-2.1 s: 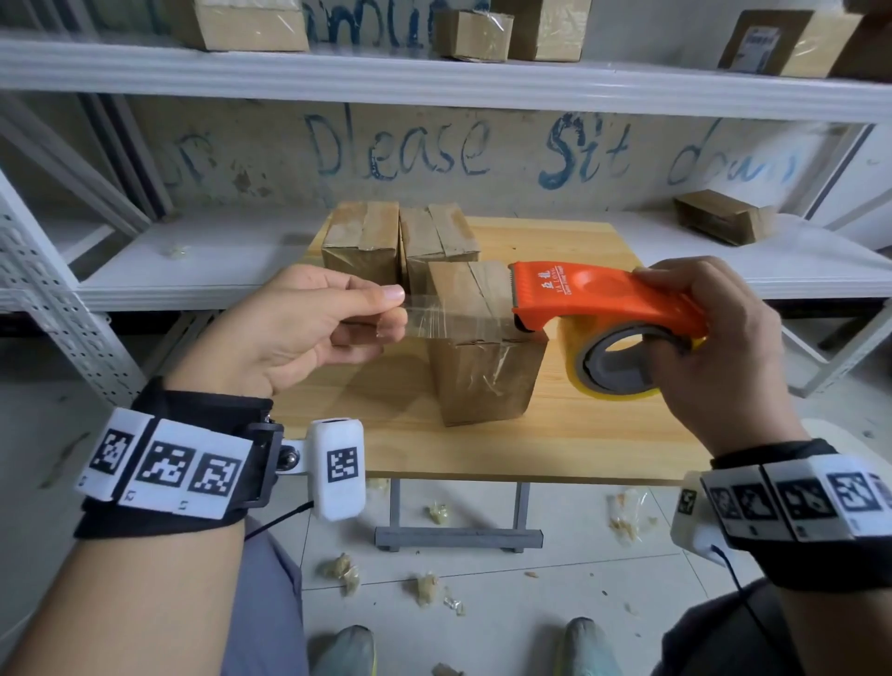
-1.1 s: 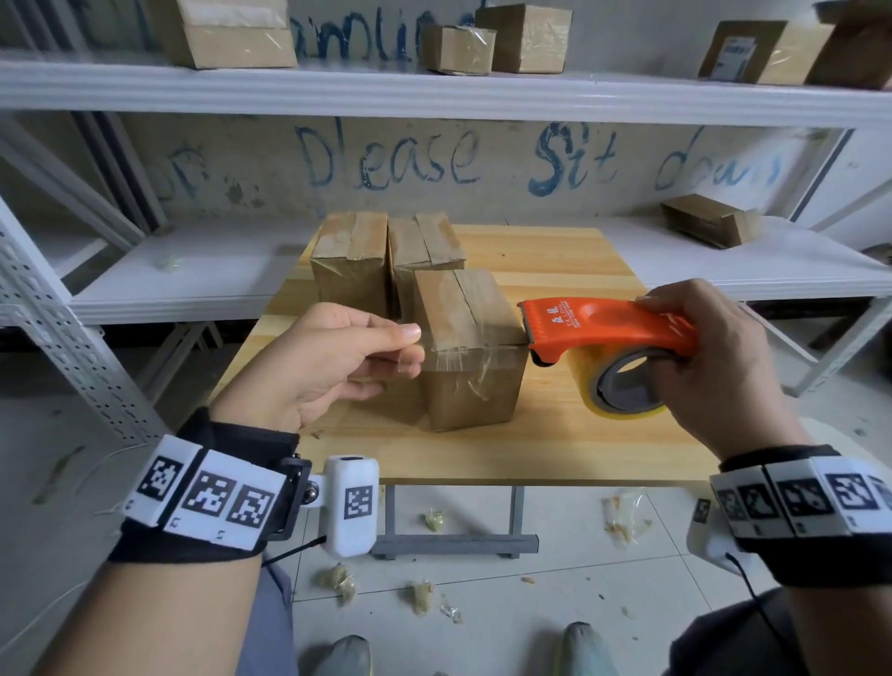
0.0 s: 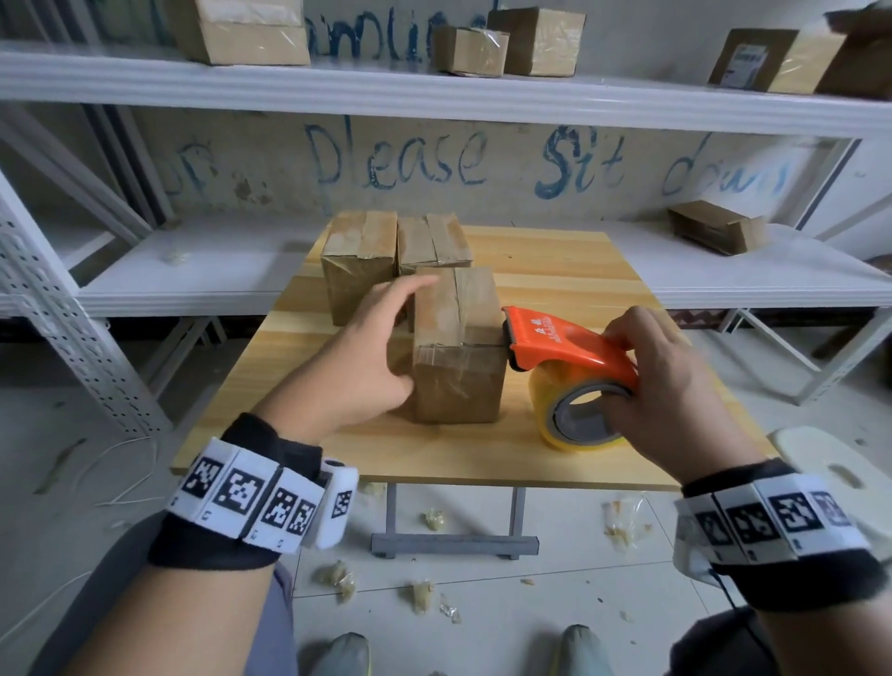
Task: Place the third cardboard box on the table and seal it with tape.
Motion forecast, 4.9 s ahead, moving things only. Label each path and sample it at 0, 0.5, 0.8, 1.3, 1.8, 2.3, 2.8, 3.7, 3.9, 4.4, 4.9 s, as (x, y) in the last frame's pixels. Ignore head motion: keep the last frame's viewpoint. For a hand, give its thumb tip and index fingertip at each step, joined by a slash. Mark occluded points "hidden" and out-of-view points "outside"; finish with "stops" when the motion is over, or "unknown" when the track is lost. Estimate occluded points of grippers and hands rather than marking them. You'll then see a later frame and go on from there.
small taped cardboard box: (459, 347) (455, 345) (457, 341) (461, 338) (458, 335) (458, 336) (454, 336) (451, 336) (446, 337) (447, 336) (440, 328)
orange tape dispenser with tape roll: (574, 374) (565, 378) (579, 374) (602, 377) (606, 376) (613, 376) (633, 378) (567, 347) (552, 336) (552, 347) (609, 358)
left hand: (424, 384)/(447, 279) (456, 383)/(483, 319) (456, 382)/(483, 320) (458, 385)/(484, 330) (459, 385)/(485, 330) (458, 381)/(482, 325) (459, 379)/(483, 324) (459, 377)/(481, 327) (455, 377)/(476, 328) (451, 378)/(476, 332) (449, 375)/(473, 321)
right hand: (618, 396)/(609, 356) (609, 391)/(559, 321) (623, 388)/(577, 316) (642, 389)/(597, 329) (645, 393)/(598, 335) (651, 391)/(609, 330) (675, 398)/(630, 340) (592, 331)/(558, 305) (580, 321)/(560, 302) (563, 300)/(553, 309) (635, 347)/(599, 340)

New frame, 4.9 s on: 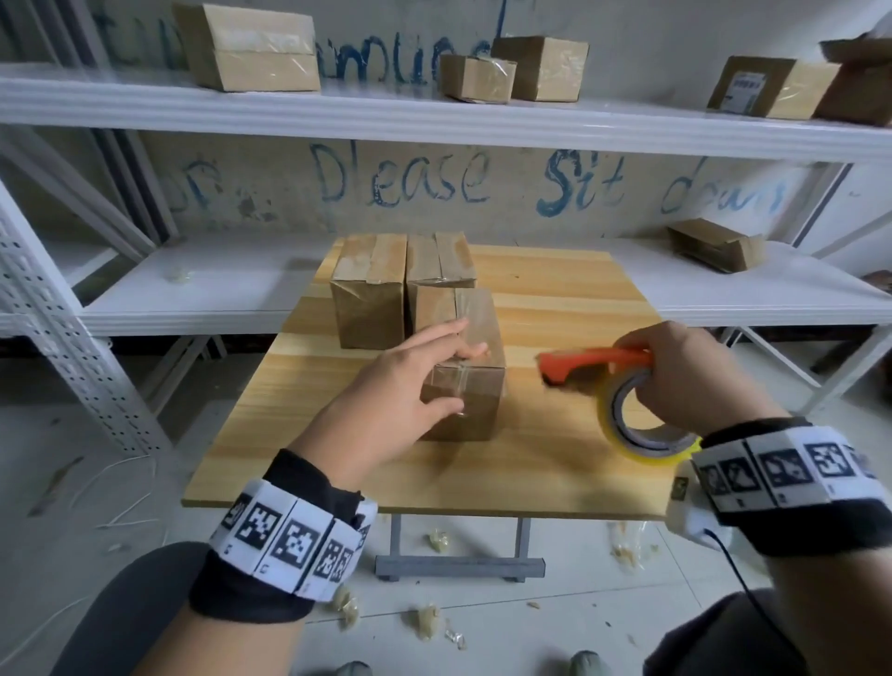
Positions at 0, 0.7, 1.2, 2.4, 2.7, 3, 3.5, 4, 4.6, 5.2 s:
orange tape dispenser with tape roll: (627, 392) (560, 403) (575, 361) stops
left hand: (465, 406)/(489, 351) (487, 383)/(489, 355) (484, 387)/(483, 360) (494, 406)/(493, 355) (467, 378)/(477, 309) (438, 359)/(412, 320) (437, 361)/(415, 403) (438, 391)/(445, 332) (447, 395)/(437, 349) (439, 393)/(443, 340)
right hand: (649, 377)/(613, 368) (556, 368)/(542, 368) (511, 395)/(505, 378) (488, 380)/(508, 395) (486, 382)/(490, 336) (495, 385)/(499, 346) (494, 384)/(499, 344) (504, 379)/(494, 348) (493, 385)/(492, 352) (501, 386)/(494, 361)

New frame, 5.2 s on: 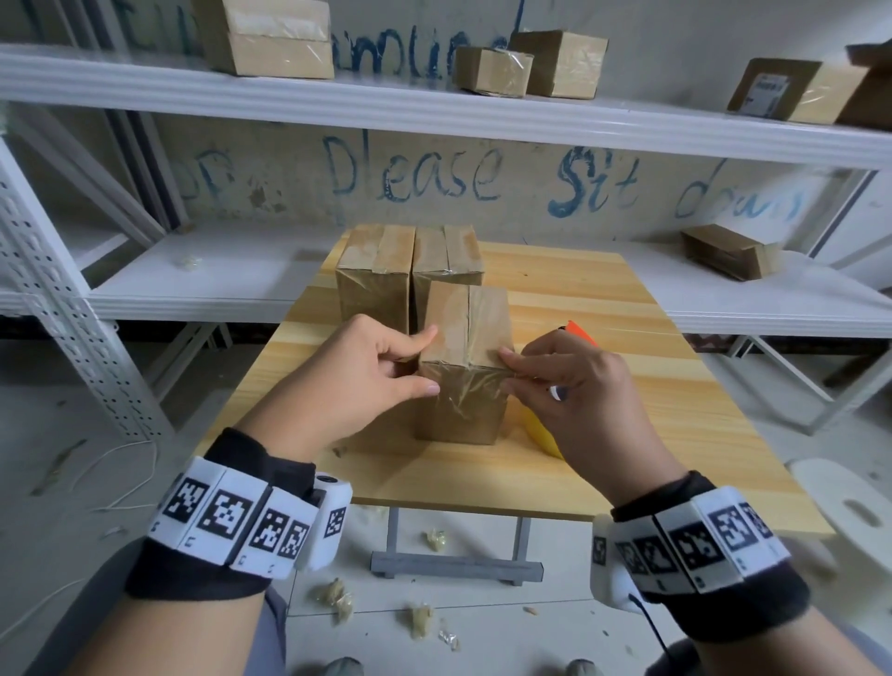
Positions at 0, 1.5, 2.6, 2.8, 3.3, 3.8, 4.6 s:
small taped cardboard box: (466, 364) (461, 408) (456, 359) (460, 362) (453, 360) stops
orange tape dispenser with tape roll: (566, 376) (578, 400) (573, 391) (569, 380) (553, 364) (532, 358) (566, 366)
left hand: (441, 385)/(448, 330) (435, 330)/(412, 302) (416, 375)/(476, 312) (421, 370)/(483, 327) (441, 282)/(459, 323) (431, 320)/(416, 286) (428, 328)/(357, 280)
right hand: (505, 380)/(499, 354) (599, 394)/(616, 422) (593, 397)/(597, 355) (584, 396)/(581, 344) (558, 406)/(572, 328) (549, 401)/(558, 318) (596, 391)/(575, 314)

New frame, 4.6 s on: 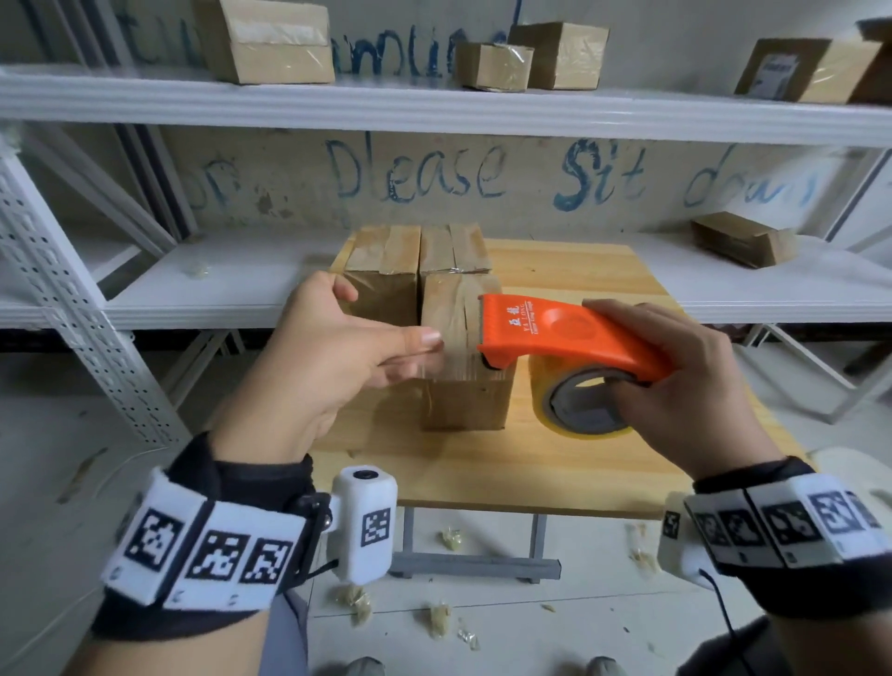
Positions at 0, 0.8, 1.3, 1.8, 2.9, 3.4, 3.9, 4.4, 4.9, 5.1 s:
orange tape dispenser with tape roll: (577, 360) (616, 361) (609, 365) (600, 371) (578, 379) (629, 395) (581, 394) (559, 370) (563, 375) (552, 366)
left hand: (436, 326)/(364, 281) (390, 323)/(354, 293) (402, 355)/(396, 332) (406, 350)/(414, 346) (426, 360)/(472, 322) (447, 365)/(475, 327) (442, 370)/(478, 328) (460, 375)/(479, 324) (457, 365)/(480, 333) (456, 364)/(481, 340)
right hand: (608, 385)/(584, 307) (635, 395)/(616, 318) (623, 392)/(606, 320) (641, 395)/(598, 328) (626, 402)/(583, 338) (679, 420)/(632, 355) (614, 366)/(561, 338) (579, 330)/(560, 339) (575, 332)/(561, 345) (557, 328)/(559, 340)

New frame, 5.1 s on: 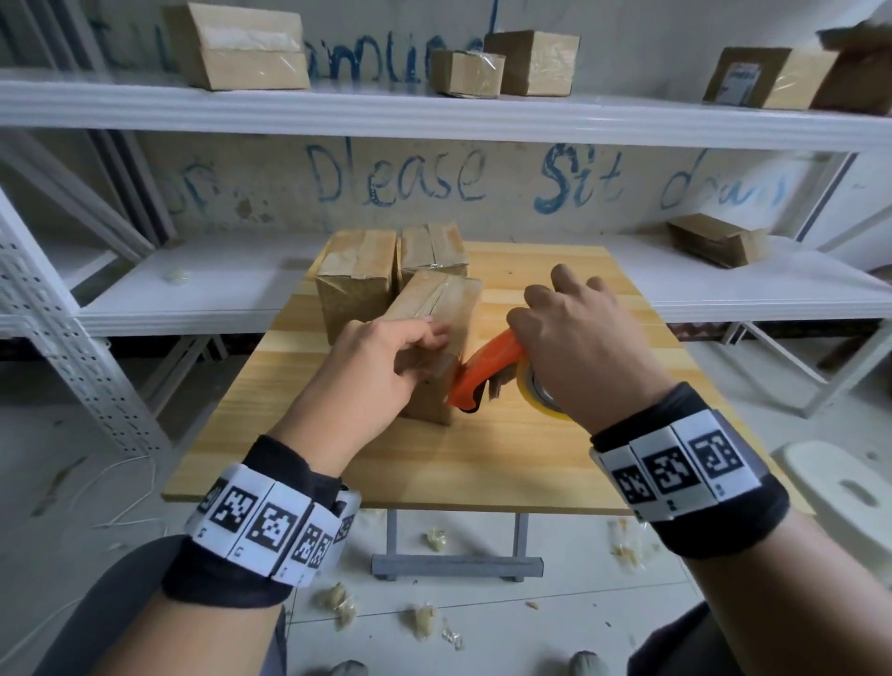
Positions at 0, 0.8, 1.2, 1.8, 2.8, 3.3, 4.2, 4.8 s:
small taped cardboard box: (433, 346) (418, 335) (411, 337) (414, 349) (420, 352) stops
orange tape dispenser with tape roll: (516, 367) (472, 402) (550, 386) (509, 394) (542, 391) stops
left hand: (426, 366)/(449, 342) (410, 361)/(439, 327) (402, 372)/(439, 316) (447, 359)/(454, 336) (422, 370)/(446, 334) (423, 377)/(448, 339) (387, 362)/(447, 337) (343, 356)/(391, 295)
right hand: (520, 329)/(525, 341) (510, 370)/(487, 387) (573, 388)/(572, 393) (534, 383)/(510, 346) (455, 368)/(475, 401) (455, 372)/(479, 411) (454, 412)/(444, 414) (491, 370)/(473, 344)

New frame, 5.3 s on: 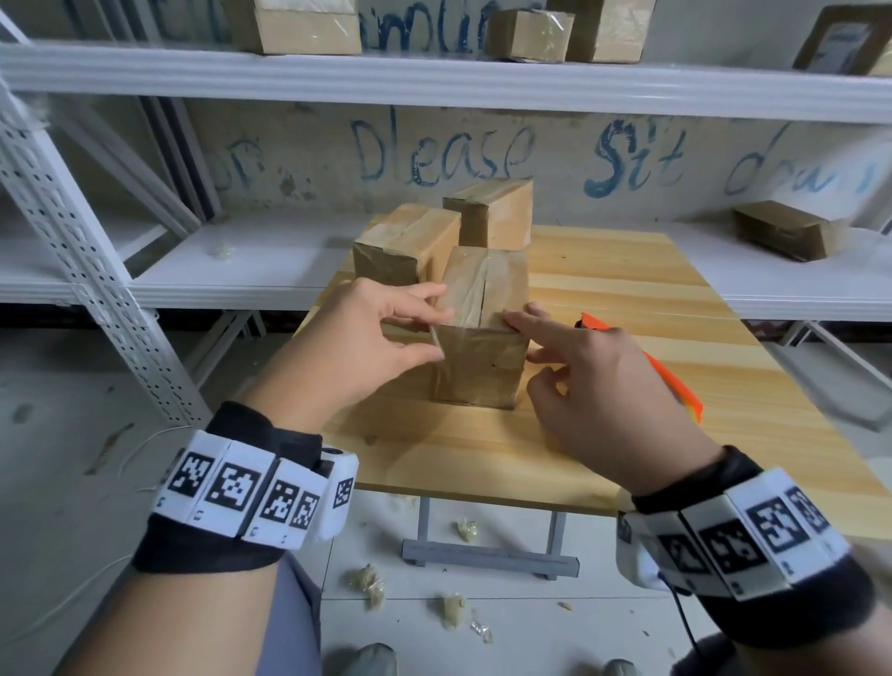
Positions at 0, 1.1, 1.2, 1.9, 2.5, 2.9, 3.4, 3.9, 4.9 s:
small taped cardboard box: (481, 329) (482, 329) (480, 329) (484, 330) (483, 331) (482, 333) (499, 329) (488, 367) (492, 361)
left hand: (444, 353)/(460, 305) (457, 334)/(442, 334) (459, 330)/(452, 318) (441, 351)/(440, 331) (446, 335)/(456, 314) (439, 326)/(461, 310) (505, 366)/(480, 274) (426, 329)/(471, 279) (451, 304)/(427, 269)
right hand: (548, 384)/(495, 323) (548, 389)/(496, 327) (549, 388)/(496, 322) (516, 376)/(502, 323) (521, 326)/(518, 352) (543, 330)/(523, 339) (534, 375)/(485, 347) (575, 318)/(573, 304) (576, 318)/(554, 331)

